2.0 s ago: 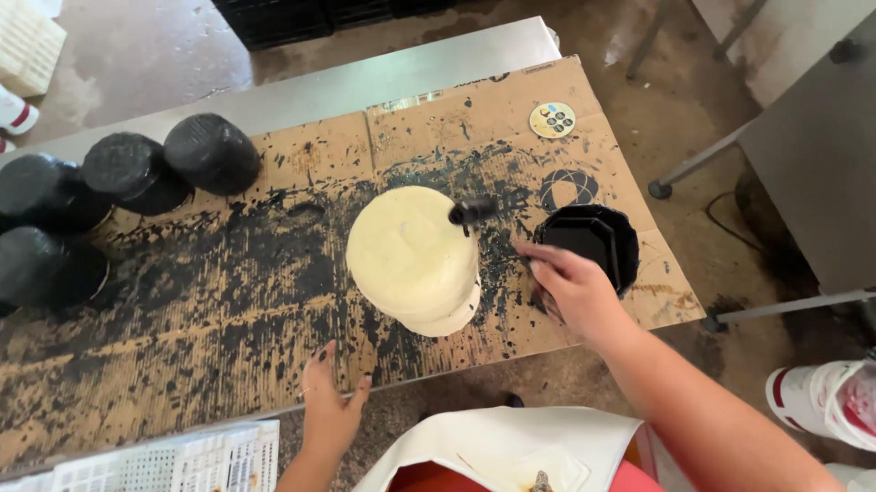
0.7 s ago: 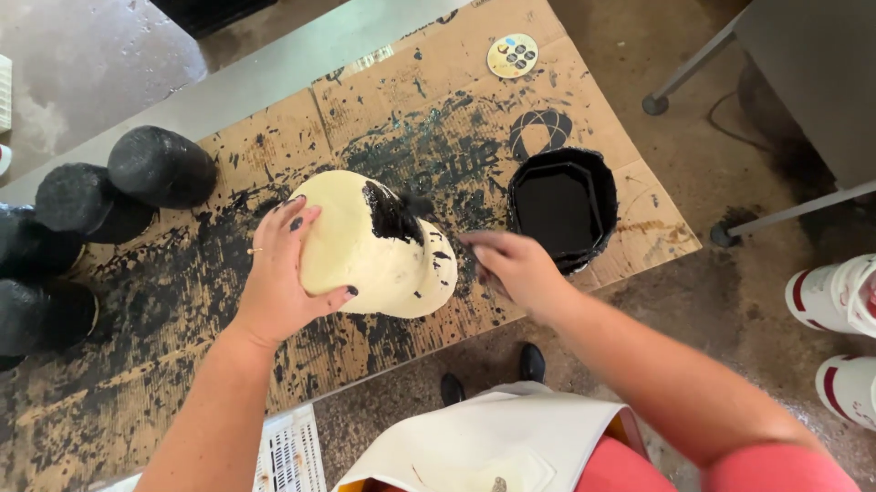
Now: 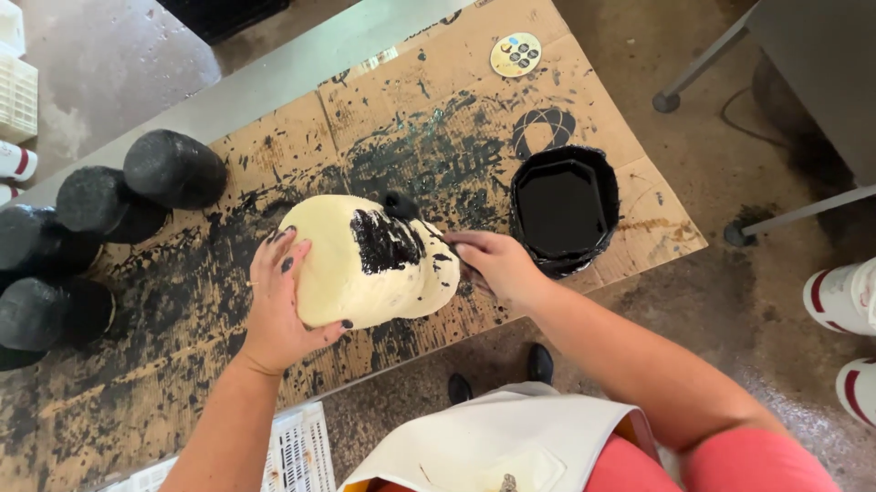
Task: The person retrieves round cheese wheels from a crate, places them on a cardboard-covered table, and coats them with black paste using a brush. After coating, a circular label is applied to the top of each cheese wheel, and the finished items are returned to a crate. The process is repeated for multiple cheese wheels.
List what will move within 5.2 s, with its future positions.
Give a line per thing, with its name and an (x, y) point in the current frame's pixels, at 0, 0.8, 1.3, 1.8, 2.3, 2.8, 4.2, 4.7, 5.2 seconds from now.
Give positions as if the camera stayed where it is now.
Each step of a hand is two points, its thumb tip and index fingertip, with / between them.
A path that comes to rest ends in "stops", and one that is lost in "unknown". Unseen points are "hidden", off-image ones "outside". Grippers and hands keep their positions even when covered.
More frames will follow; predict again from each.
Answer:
pale yellow cheese wheel: (352, 261) (343, 273) (341, 273) (342, 277) (349, 266) (353, 252) (342, 250) stops
small black paint roller: (401, 206) (387, 216) (378, 216) (405, 234) (436, 265) (438, 256) (401, 219) (407, 215) (411, 208)
left hand: (350, 326)/(307, 242) (359, 341)/(309, 262) (359, 343)/(308, 265) (359, 345)/(307, 267) (371, 330)/(320, 250) (387, 299)/(328, 235) (377, 311)/(314, 226) (341, 318)/(312, 220) (349, 313)/(319, 222)
right hand: (465, 251)/(453, 239) (453, 273)/(437, 261) (450, 263)/(437, 254) (476, 251)/(462, 242) (500, 302)/(488, 288) (493, 303)/(483, 291) (465, 276)/(453, 260) (470, 273)/(458, 256) (473, 267)/(463, 249)

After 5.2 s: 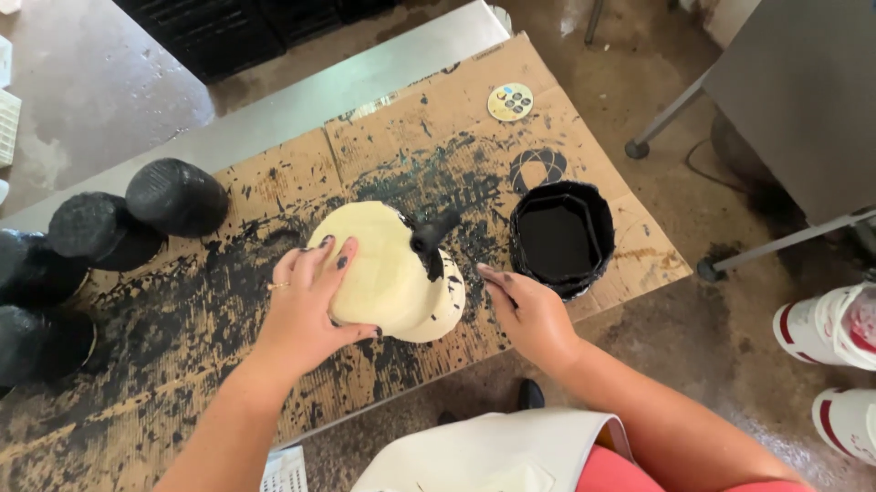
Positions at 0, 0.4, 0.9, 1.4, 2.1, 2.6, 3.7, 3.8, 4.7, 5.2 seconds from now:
small black paint roller: (435, 231) (441, 252) (452, 264) (453, 266) (425, 213) (422, 223) (451, 266) (454, 278) (433, 231) (429, 237)
left hand: (374, 331)/(350, 242) (396, 313)/(354, 241) (390, 317)/(360, 240) (397, 319)/(368, 233) (429, 302)/(367, 240) (421, 305)/(352, 240) (402, 325)/(353, 244) (404, 325)/(354, 243) (416, 320)/(354, 247) (426, 304)/(351, 244)
right hand: (494, 286)/(483, 270) (497, 300)/(485, 285) (507, 299)/(494, 288) (503, 312)/(490, 303) (488, 268)/(470, 253) (482, 278)/(468, 265) (497, 315)/(485, 303) (502, 328)/(490, 318) (486, 288)/(480, 282) (489, 292)/(476, 276)

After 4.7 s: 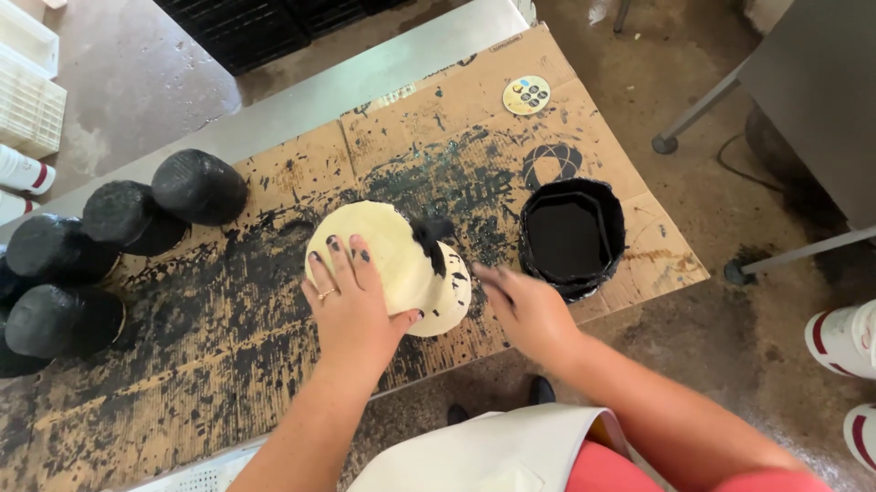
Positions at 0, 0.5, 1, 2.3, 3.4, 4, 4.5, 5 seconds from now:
pale yellow cheese wheel: (372, 262) (366, 259) (369, 259) (376, 262) (378, 273) (367, 271) (370, 279) (362, 291)
small black paint roller: (433, 230) (429, 235) (444, 255) (568, 230) (540, 234) (432, 261) (438, 264) (437, 273)
left hand: (413, 317)/(354, 243) (425, 301)/(352, 240) (390, 322)/(358, 253) (425, 299)/(374, 245) (392, 338)/(367, 247) (388, 335)/(357, 251) (386, 341)/(351, 261) (379, 352)/(336, 279)
right hand: (484, 288)/(479, 282) (486, 293)/(474, 276) (500, 301)/(486, 285) (614, 247)/(613, 239) (602, 270)/(588, 257) (503, 309)/(489, 290) stops

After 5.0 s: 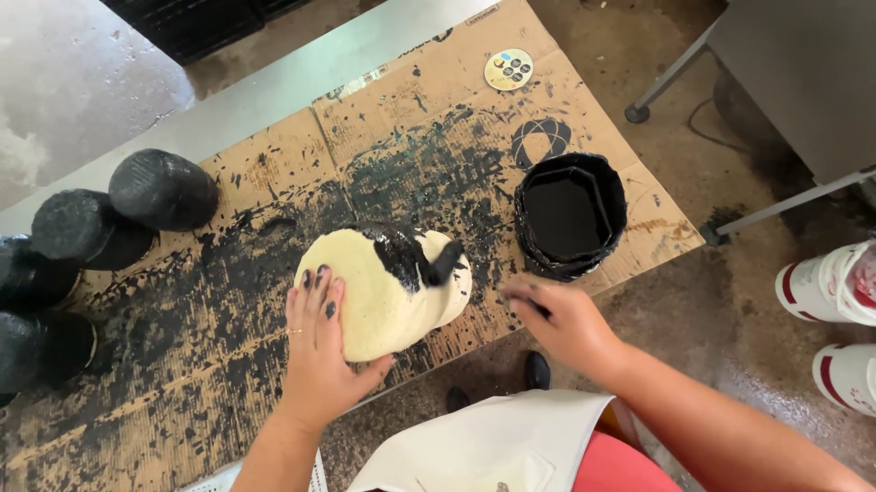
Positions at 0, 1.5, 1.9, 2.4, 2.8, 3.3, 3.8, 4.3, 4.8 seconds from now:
pale yellow cheese wheel: (367, 291) (368, 300) (369, 296) (372, 284) (376, 281) (377, 273) (382, 265) (376, 268) (375, 275)
small black paint roller: (443, 264) (399, 221) (450, 265) (446, 274) (460, 280) (461, 274) (462, 269) (450, 266) (447, 283)
left hand: (391, 354)/(338, 282) (393, 360)/(335, 299) (396, 353)/(341, 288) (399, 344)/(351, 270) (400, 341)/(355, 265) (409, 329)/(361, 257) (429, 304)/(363, 246) (428, 305)/(357, 250) (403, 337)/(354, 250)
right hand: (513, 300)/(498, 281) (472, 258)/(461, 241) (521, 309)/(510, 290) (512, 316)/(502, 301) (516, 323)/(507, 313) (510, 324)/(506, 328) (516, 317)/(506, 307) (515, 312)/(505, 301) (516, 328)/(503, 306)

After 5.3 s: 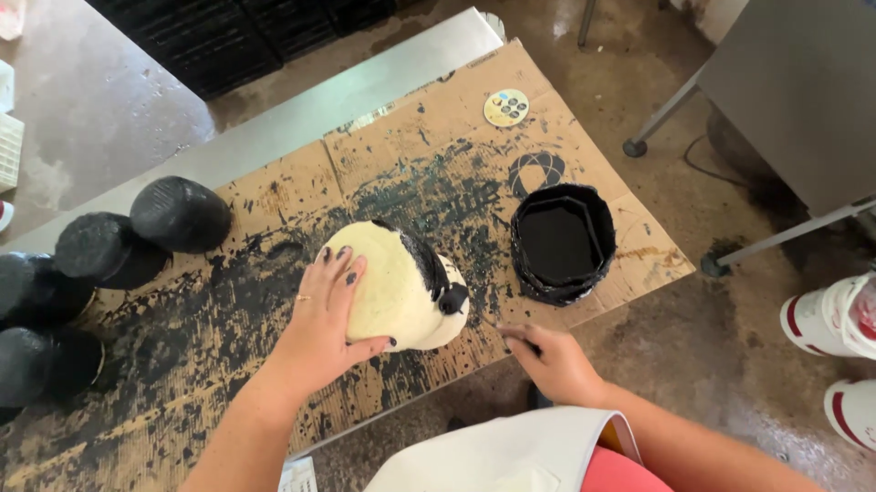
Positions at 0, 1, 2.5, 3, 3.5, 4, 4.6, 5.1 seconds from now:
pale yellow cheese wheel: (381, 284) (396, 278) (392, 279) (394, 277) (390, 283) (381, 279) (390, 266) (381, 271)
small black paint roller: (453, 298) (467, 272) (467, 293) (467, 300) (463, 264) (438, 230) (462, 286) (451, 289)
left hand: (387, 343)/(359, 268) (441, 303)/(374, 265) (441, 330)/(374, 263) (407, 290)/(394, 257) (414, 289)/(396, 256) (389, 312)/(391, 264) (406, 275)/(404, 225) (385, 273)/(397, 236)
right hand: (507, 339)/(501, 331) (512, 318)/(507, 311) (518, 335)/(512, 327) (510, 350)/(507, 344) (502, 321)/(496, 307) (479, 295)/(472, 285) (496, 347)/(492, 330) (488, 354)/(487, 348)

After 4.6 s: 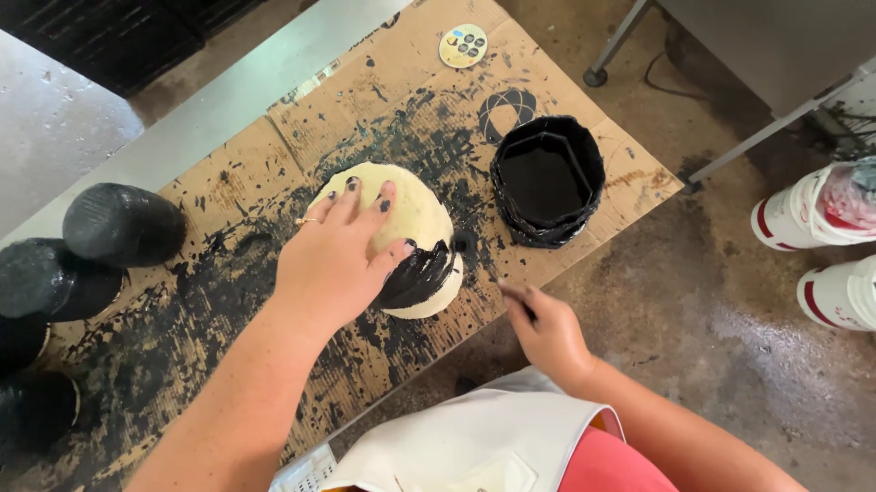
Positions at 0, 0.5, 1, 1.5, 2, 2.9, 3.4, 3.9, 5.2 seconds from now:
pale yellow cheese wheel: (383, 235) (374, 243) (373, 248) (369, 249) (370, 251) (377, 249) stops
small black paint roller: (461, 245) (451, 249) (449, 252) (449, 264) (444, 268) (457, 232) (563, 154) (547, 176) (582, 124)
left hand: (404, 242)/(389, 186) (379, 244)/(383, 201) (383, 245)/(387, 204) (377, 246)/(383, 206) (378, 249)/(382, 206) (379, 252)/(383, 212) (380, 254)/(384, 212) stops
right hand: (508, 301)/(500, 284) (504, 310)/(502, 303) (502, 306)/(497, 289) (502, 343)/(507, 339) (499, 343)/(510, 348) (493, 306)/(500, 295) (606, 193)/(607, 183) (591, 187)/(592, 181) (630, 160)/(635, 159)

